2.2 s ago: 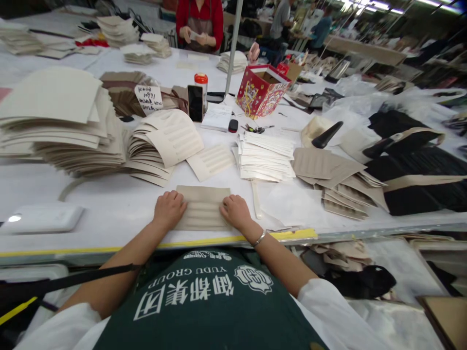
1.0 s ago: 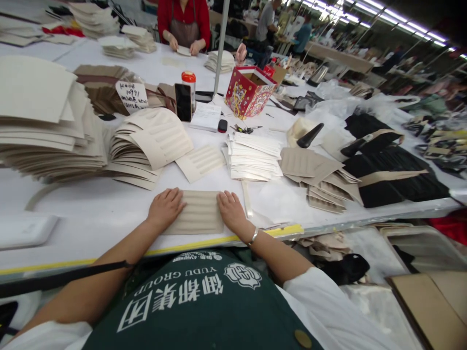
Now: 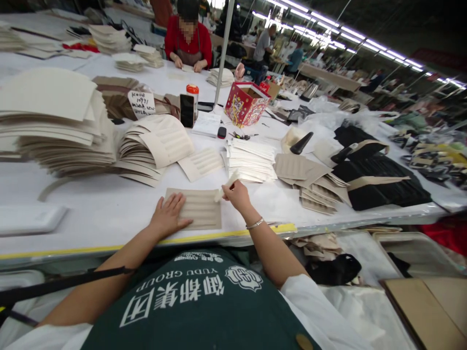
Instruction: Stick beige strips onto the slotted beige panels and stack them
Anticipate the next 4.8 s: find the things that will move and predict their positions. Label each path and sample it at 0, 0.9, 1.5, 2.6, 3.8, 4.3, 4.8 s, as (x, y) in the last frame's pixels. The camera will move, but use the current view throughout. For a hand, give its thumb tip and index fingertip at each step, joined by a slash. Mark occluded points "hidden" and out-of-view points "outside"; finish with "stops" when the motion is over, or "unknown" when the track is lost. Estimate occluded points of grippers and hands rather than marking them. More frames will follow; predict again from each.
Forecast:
tan fabric-covered ribbed panel: (193, 209) (189, 212) (194, 211) (189, 209) (182, 211) stops
flat cream scraper tool: (227, 186) (229, 200) (231, 211) (232, 198) (193, 188) (190, 191) (196, 195)
left hand: (189, 218)/(184, 199) (168, 207)/(174, 196) (183, 203)/(186, 194) (221, 222)/(223, 209) (195, 226)/(187, 205) (192, 230)/(186, 205) (191, 231)/(185, 205)

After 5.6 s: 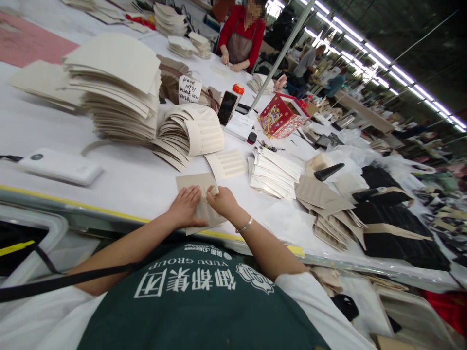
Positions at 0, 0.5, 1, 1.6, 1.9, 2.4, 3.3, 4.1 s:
flat cream scraper tool: (214, 192) (208, 184) (202, 180) (202, 186) (211, 204) (205, 219) (191, 190) (220, 179)
left hand: (205, 224)/(200, 192) (192, 225)/(192, 191) (192, 225)/(191, 189) (194, 223)/(190, 189) (189, 222)/(186, 187) unknown
right hand: (209, 193)/(208, 196) (204, 186)/(202, 189) (198, 182)/(196, 185) (196, 189)/(195, 192) (204, 208)/(202, 213) (198, 216)/(197, 219) (186, 195)/(185, 198) (212, 183)/(212, 181)

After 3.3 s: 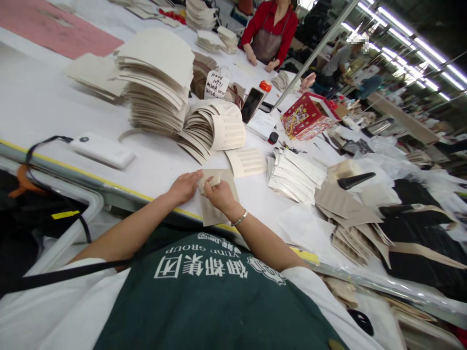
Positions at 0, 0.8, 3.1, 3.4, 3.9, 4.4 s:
tan fabric-covered ribbed panel: (218, 196) (215, 193) hidden (337, 195) stops
flat cream scraper tool: (214, 181) (241, 173) hidden (305, 206) (271, 196) (278, 207)
cream slotted panel: (246, 161) (246, 161) (246, 161) (246, 161) (246, 158) (230, 179)
left hand: (196, 183)/(203, 173) (223, 214)/(230, 205) (245, 190)/(236, 186) (227, 158)/(229, 152) (238, 165)/(244, 153) (221, 193)/(231, 185)
right hand: (208, 185)/(206, 188) (233, 177)/(232, 176) unknown

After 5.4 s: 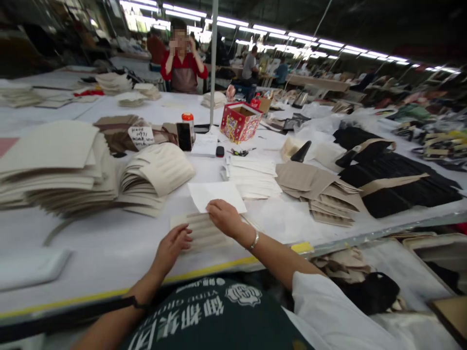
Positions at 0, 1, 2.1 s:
cream slotted panel: (201, 233) (174, 232) (174, 232)
white-backed rectangular sheet: (217, 197) (207, 222) (205, 221)
left hand: (186, 235)/(189, 229) (192, 251)/(194, 251) (192, 248)/(194, 249)
right hand: (211, 210)/(207, 210) (194, 250)/(194, 254) (194, 247)/(194, 250)

